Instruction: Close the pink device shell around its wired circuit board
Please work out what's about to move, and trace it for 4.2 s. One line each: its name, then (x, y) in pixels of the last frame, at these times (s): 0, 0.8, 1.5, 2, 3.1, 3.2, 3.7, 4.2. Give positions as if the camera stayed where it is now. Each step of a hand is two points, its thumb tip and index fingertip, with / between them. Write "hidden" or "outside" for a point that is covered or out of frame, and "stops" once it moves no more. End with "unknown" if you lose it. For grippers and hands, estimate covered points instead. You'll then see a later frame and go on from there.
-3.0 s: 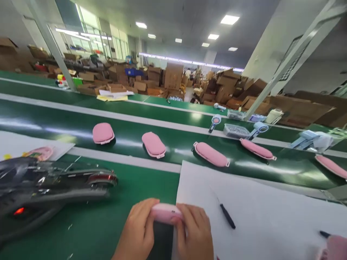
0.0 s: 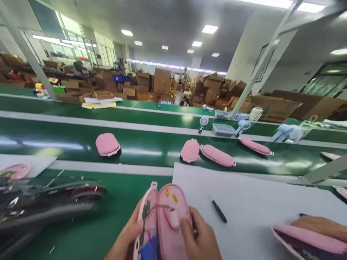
pink two-part device shell with circuit board: (162, 224) (162, 242) (159, 241) (158, 240) (162, 235) (161, 236) (161, 240) (161, 244)
left hand: (143, 218)/(150, 199) (156, 216)/(166, 202) (155, 218)/(163, 197) (157, 217)/(165, 197) (156, 209)/(170, 222) (156, 211)/(168, 226) (159, 214)/(168, 203) (164, 214)/(168, 198)

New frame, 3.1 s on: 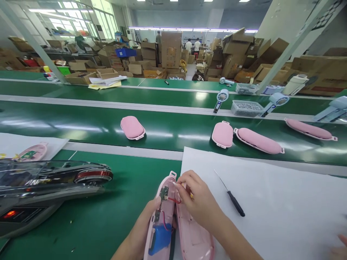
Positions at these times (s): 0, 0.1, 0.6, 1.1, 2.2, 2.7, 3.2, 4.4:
pink two-part device shell with circuit board: (168, 220) (167, 220) (166, 227) (167, 231) (157, 231) (156, 230) (162, 227) outside
left hand: (163, 194)/(178, 206) (162, 195)/(175, 210) (164, 202)/(175, 187) (170, 203)/(176, 183) (164, 196)/(164, 185) (164, 205)/(164, 191) (153, 201)/(152, 193) (161, 224)/(161, 245)
right hand: (179, 183)/(177, 191) (180, 183)/(180, 190) (174, 201)/(177, 209) (183, 210)/(182, 218) (166, 223)/(165, 230) (169, 202)/(168, 213) (222, 197)/(220, 188) (184, 259)/(184, 218)

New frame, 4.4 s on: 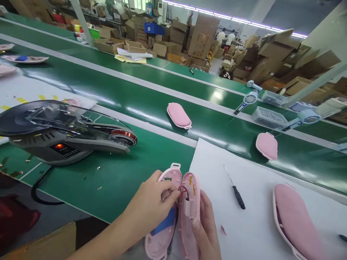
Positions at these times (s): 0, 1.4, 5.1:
pink two-part device shell with circuit board: (175, 213) (170, 211) (201, 224)
left hand: (176, 188)/(173, 203) (158, 189)/(165, 162) unknown
right hand: (197, 214)/(195, 189) (181, 213)/(181, 187) (224, 171)/(211, 195)

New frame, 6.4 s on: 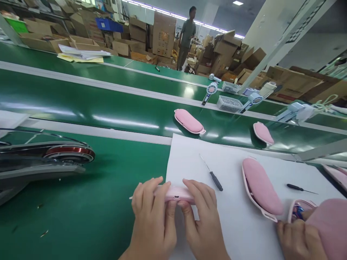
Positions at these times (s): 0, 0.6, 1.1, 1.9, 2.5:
left hand: (164, 202)/(170, 188) (154, 200)/(160, 185) (159, 195)/(163, 184) (165, 205)/(168, 191) (164, 205)/(170, 194)
right hand: (187, 200)/(183, 185) (187, 200)/(181, 189) (185, 199)/(183, 184) (187, 206)/(183, 189) (184, 212)/(181, 199)

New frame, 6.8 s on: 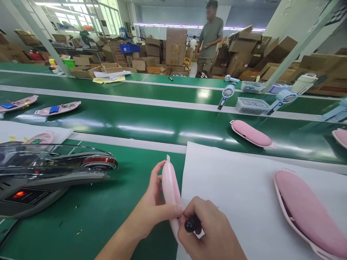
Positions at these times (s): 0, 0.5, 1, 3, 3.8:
pink two-part device shell with circuit board: (171, 196) (172, 201) (172, 202) (172, 205) (171, 203)
black-handled screwdriver: (191, 224) (207, 224) (229, 223) (232, 239) (192, 234)
left hand: (182, 205)/(164, 163) (174, 194)/(159, 165) (176, 197)/(159, 164) (175, 196)/(161, 166) (178, 205)/(164, 167)

